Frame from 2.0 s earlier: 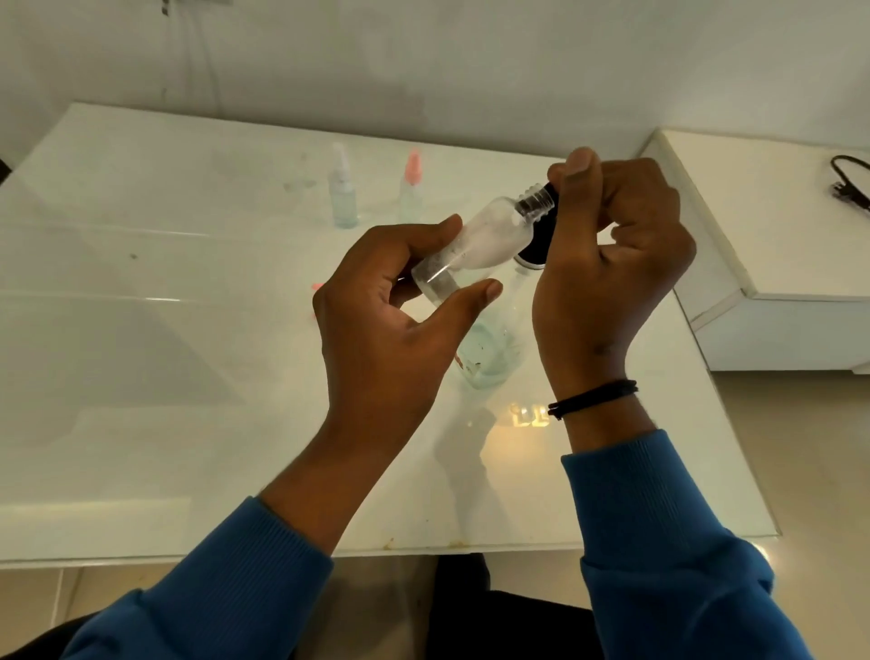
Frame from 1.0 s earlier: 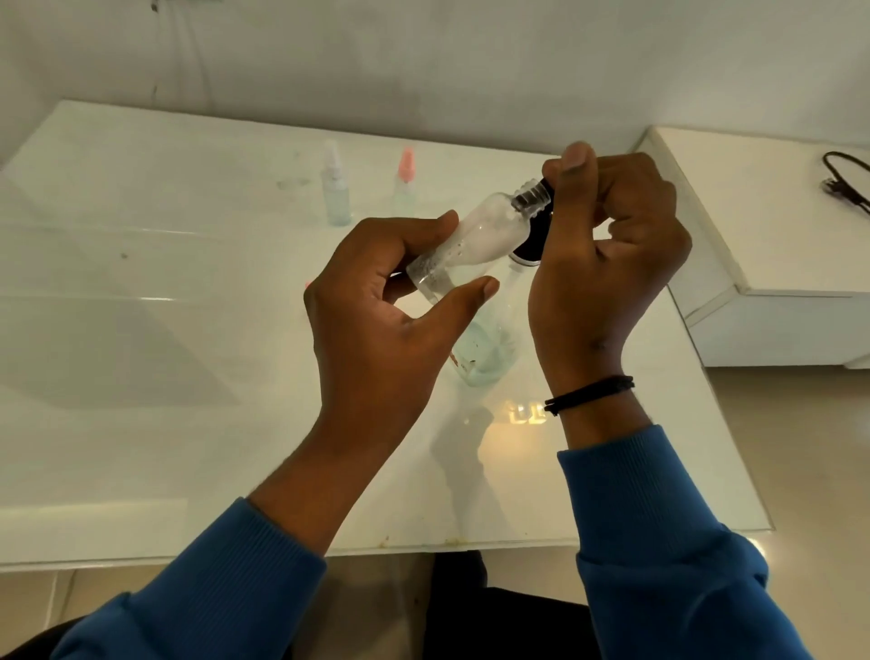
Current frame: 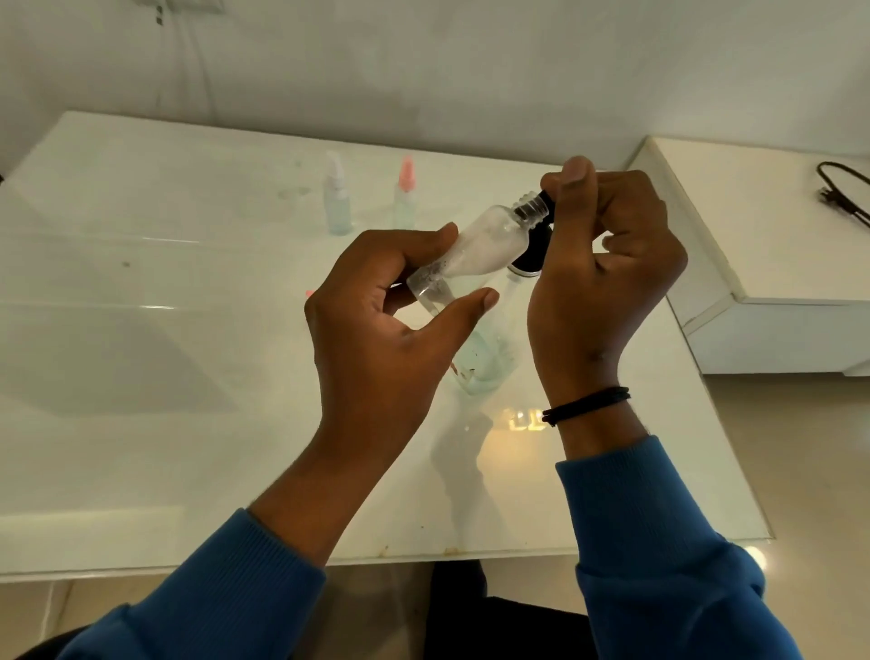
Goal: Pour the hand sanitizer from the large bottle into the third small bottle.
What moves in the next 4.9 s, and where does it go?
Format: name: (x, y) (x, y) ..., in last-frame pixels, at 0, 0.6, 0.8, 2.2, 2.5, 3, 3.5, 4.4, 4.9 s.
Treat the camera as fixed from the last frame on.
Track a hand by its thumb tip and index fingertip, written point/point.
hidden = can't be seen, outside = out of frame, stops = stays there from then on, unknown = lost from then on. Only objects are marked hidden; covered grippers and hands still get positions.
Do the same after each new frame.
small clear plastic bottle: (472, 252) (473, 251) (472, 256) (470, 258) (469, 257) (469, 255) (464, 256) (336, 197) (330, 200)
left hand: (486, 286)/(440, 239) (485, 282)/(439, 235) (486, 287)/(440, 238) (487, 285)/(441, 238) (487, 284)/(442, 236) (487, 287)/(442, 240) (480, 288)/(440, 240) (359, 219)/(318, 177) (362, 225)/(316, 189)
right hand: (585, 172)/(552, 207) (586, 169)/(553, 206) (585, 172)/(550, 209) (591, 171)/(556, 204) (586, 170)/(554, 203) (599, 158)/(562, 186) (600, 153)/(570, 176) (600, 158)/(571, 177) (578, 172)/(562, 202)

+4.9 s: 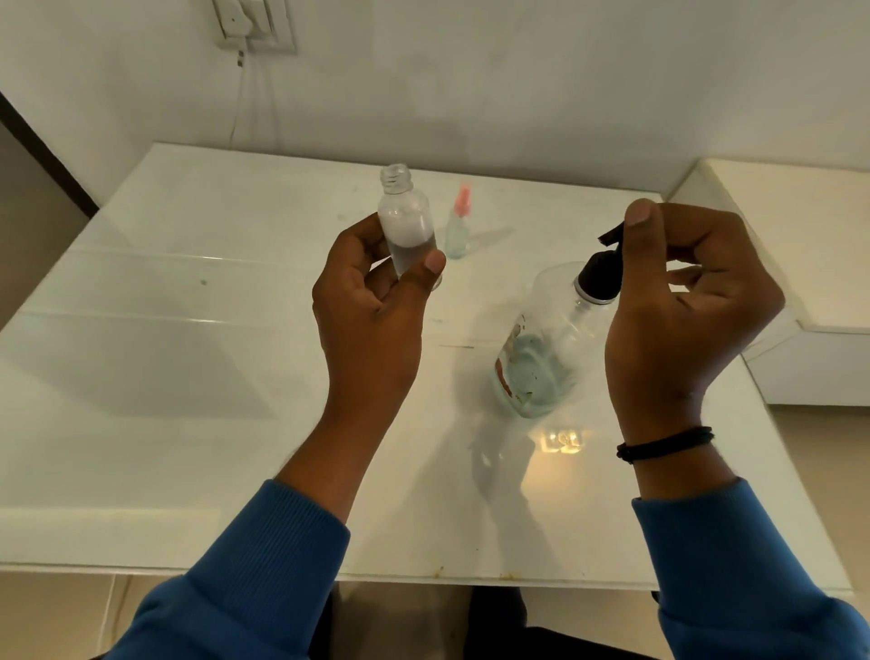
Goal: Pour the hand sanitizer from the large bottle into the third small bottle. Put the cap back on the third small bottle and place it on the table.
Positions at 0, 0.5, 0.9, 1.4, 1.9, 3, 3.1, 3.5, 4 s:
small clear plastic bottle: (408, 229) (512, 266) (527, 284) (536, 286) (533, 284) (526, 279) (520, 275) (434, 229) (320, 228)
left hand: (437, 252)/(394, 219) (518, 294)/(497, 247) (536, 311)/(518, 258) (545, 314)/(522, 252) (548, 311)/(512, 253) (537, 304)/(505, 255) (534, 300)/(501, 250) (454, 256)/(408, 218) (345, 251)/(296, 221)
right hand: (658, 206)/(637, 233) (646, 203)/(634, 228) (646, 199)/(633, 224) (638, 215)/(618, 244) (635, 215)/(619, 245) (653, 193)/(638, 221) (653, 193)/(640, 219) (633, 219)/(619, 220) (425, 341)/(404, 326)

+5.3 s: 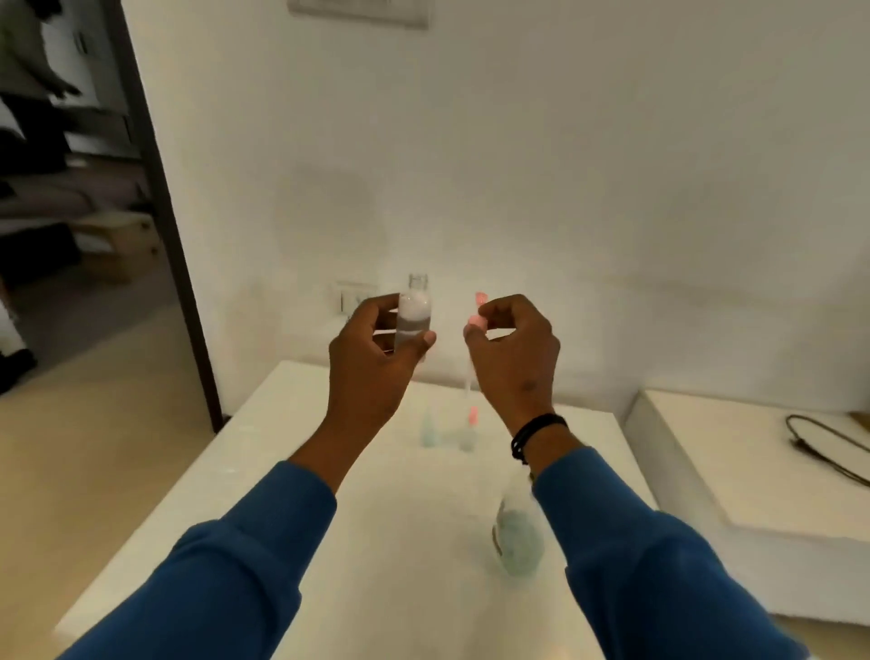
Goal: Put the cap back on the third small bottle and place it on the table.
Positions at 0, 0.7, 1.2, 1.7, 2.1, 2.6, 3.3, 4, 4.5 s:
small clear plastic bottle: (413, 318) (570, 100) (639, 30) (621, 20) (588, 35) (553, 66) (563, 79) (597, 84) (588, 89)
pink pump cap with tube: (477, 320) outside outside outside outside outside outside outside outside
left hand: (429, 333)/(404, 301) (603, 141)/(561, 53) (677, 78)/outside (669, 55)/outside (643, 54)/outside (601, 84)/outside (616, 95)/outside (662, 98)/outside (637, 113)/outside
right hand: (476, 321)/(481, 317) outside outside outside outside outside outside outside outside

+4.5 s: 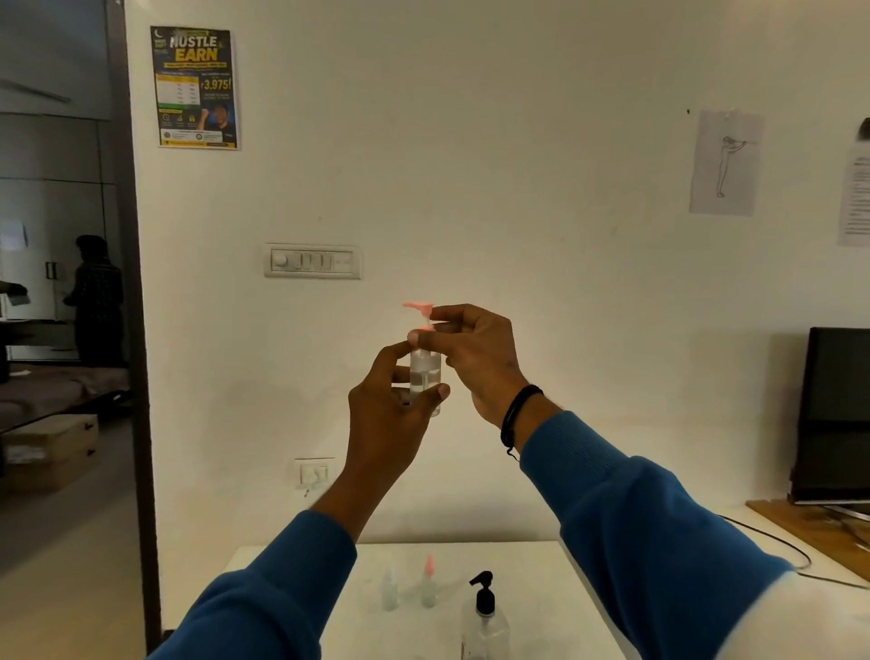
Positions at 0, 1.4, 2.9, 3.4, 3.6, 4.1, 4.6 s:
small clear plastic bottle: (426, 373) (426, 374) (349, 600) (358, 585) (356, 580) (357, 592) (357, 592)
pink pump cap with tube: (424, 324) (428, 329) (353, 572) (358, 564) stops
left hand: (445, 381)/(412, 341) (449, 385)/(416, 345) (358, 607)/(354, 582) (359, 586)/(359, 578) (362, 579)/(354, 578) (363, 645)/(343, 632) outside/(449, 638)
right hand: (412, 336)/(427, 318) (418, 333)/(432, 321) (346, 580)/(349, 580) (360, 572)/(356, 572) (360, 570)/(356, 570) outside/(388, 648) (512, 657)/(511, 654)

